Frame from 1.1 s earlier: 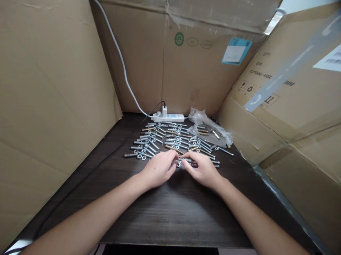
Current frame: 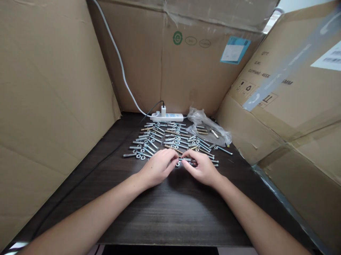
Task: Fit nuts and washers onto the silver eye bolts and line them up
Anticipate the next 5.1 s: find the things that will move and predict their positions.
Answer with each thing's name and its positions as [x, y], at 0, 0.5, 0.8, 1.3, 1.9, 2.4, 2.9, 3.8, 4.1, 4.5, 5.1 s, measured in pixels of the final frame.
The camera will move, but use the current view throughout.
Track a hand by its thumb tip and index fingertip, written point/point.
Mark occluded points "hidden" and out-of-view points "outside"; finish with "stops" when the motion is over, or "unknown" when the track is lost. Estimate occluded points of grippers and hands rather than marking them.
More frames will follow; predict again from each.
silver hex nut: [178, 164] [178, 164] [178, 164] [178, 164] [178, 164] [178, 164] [178, 164] [176, 166] [176, 159] stops
left hand: [178, 161]/[178, 163] [177, 159]/[178, 163] [177, 161]/[177, 164] [180, 164]/[174, 164] [180, 166]/[178, 165] [179, 167]/[182, 163] [178, 167]/[177, 165] [177, 168]/[175, 167] [176, 164]/[177, 160] [176, 156]/[177, 157] [180, 157]/[177, 158]

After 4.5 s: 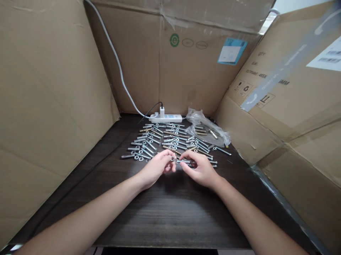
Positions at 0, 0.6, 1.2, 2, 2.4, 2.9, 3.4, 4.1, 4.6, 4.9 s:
left hand: [174, 158]/[175, 158] [177, 158]/[174, 160] [179, 160]/[176, 161] [176, 160]/[172, 171] [178, 162]/[175, 167] [178, 166]/[179, 161] [176, 162]/[176, 166] [174, 164]/[177, 159] [173, 163]/[177, 157] [176, 163]/[176, 165]

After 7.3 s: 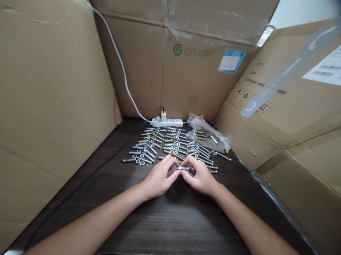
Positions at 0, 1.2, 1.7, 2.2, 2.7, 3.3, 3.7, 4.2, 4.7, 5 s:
silver bolt: [184, 169] [181, 166] [202, 142] [201, 140] hidden hidden hidden hidden hidden hidden
left hand: [180, 171]/[180, 170] [174, 168]/[178, 167] [172, 166]/[175, 166] [170, 167]/[171, 171] [166, 162]/[168, 166] [162, 158]/[163, 159] [165, 157]/[169, 156] [168, 158]/[173, 153] [169, 161]/[174, 160] [168, 157]/[171, 159]
right hand: [183, 173]/[182, 168] [180, 168]/[177, 167] [200, 143]/[199, 143] [202, 140]/[200, 140] [190, 153]/[188, 154] [182, 163]/[182, 163] [182, 163]/[181, 162] [178, 167]/[177, 166] [178, 168]/[174, 164] [180, 162]/[177, 160]

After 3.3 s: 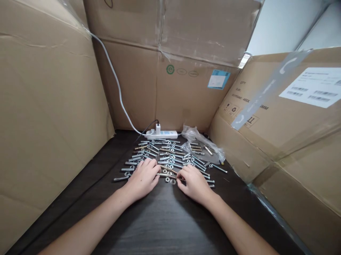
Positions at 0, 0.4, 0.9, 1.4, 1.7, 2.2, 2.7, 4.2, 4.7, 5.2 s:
brass-coloured bolt: [171, 176] [173, 175] [171, 178] [174, 184] [174, 180] [176, 186] [177, 185] [180, 172] [181, 169] [181, 168]
left hand: [158, 174]/[159, 175] [161, 174]/[165, 173] [164, 175]/[169, 170] [165, 178]/[171, 177] [164, 175]/[167, 176] [174, 188]/[179, 186] [170, 184]/[171, 184] [172, 184]/[172, 181] [176, 184]/[175, 182] [174, 186]/[178, 184]
right hand: [179, 179]/[179, 180] [179, 180]/[177, 179] [174, 184]/[174, 184] [175, 186]/[170, 182] [177, 179]/[173, 177] [177, 179]/[175, 183] [181, 179]/[176, 181] [182, 170]/[179, 166] [184, 168]/[181, 165] [184, 167]/[182, 164]

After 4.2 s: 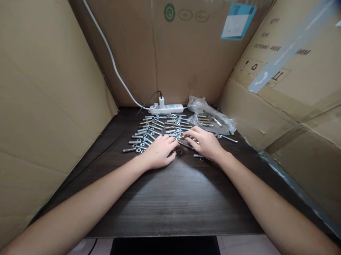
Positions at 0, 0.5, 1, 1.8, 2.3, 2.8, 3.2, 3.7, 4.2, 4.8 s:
left hand: [177, 153]/[177, 150] [181, 153]/[180, 151] [180, 154]/[184, 152] [177, 157]/[181, 158] [175, 160]/[182, 160] [176, 160]/[182, 159] [176, 157]/[178, 161] [174, 140]/[175, 138] [174, 136]/[174, 134] [173, 138]/[177, 136]

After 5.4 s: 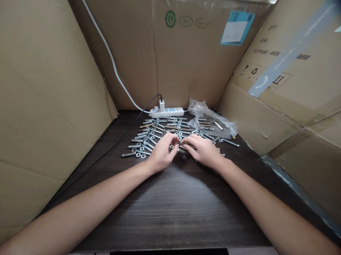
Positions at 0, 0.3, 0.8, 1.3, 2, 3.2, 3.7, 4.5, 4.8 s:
left hand: [178, 145]/[180, 143] [178, 145]/[180, 143] [173, 159]/[170, 155] [173, 148]/[169, 149] [176, 147]/[174, 146] [175, 146]/[172, 147] [174, 145]/[174, 146] [175, 145]/[172, 149] [170, 149]/[175, 140]

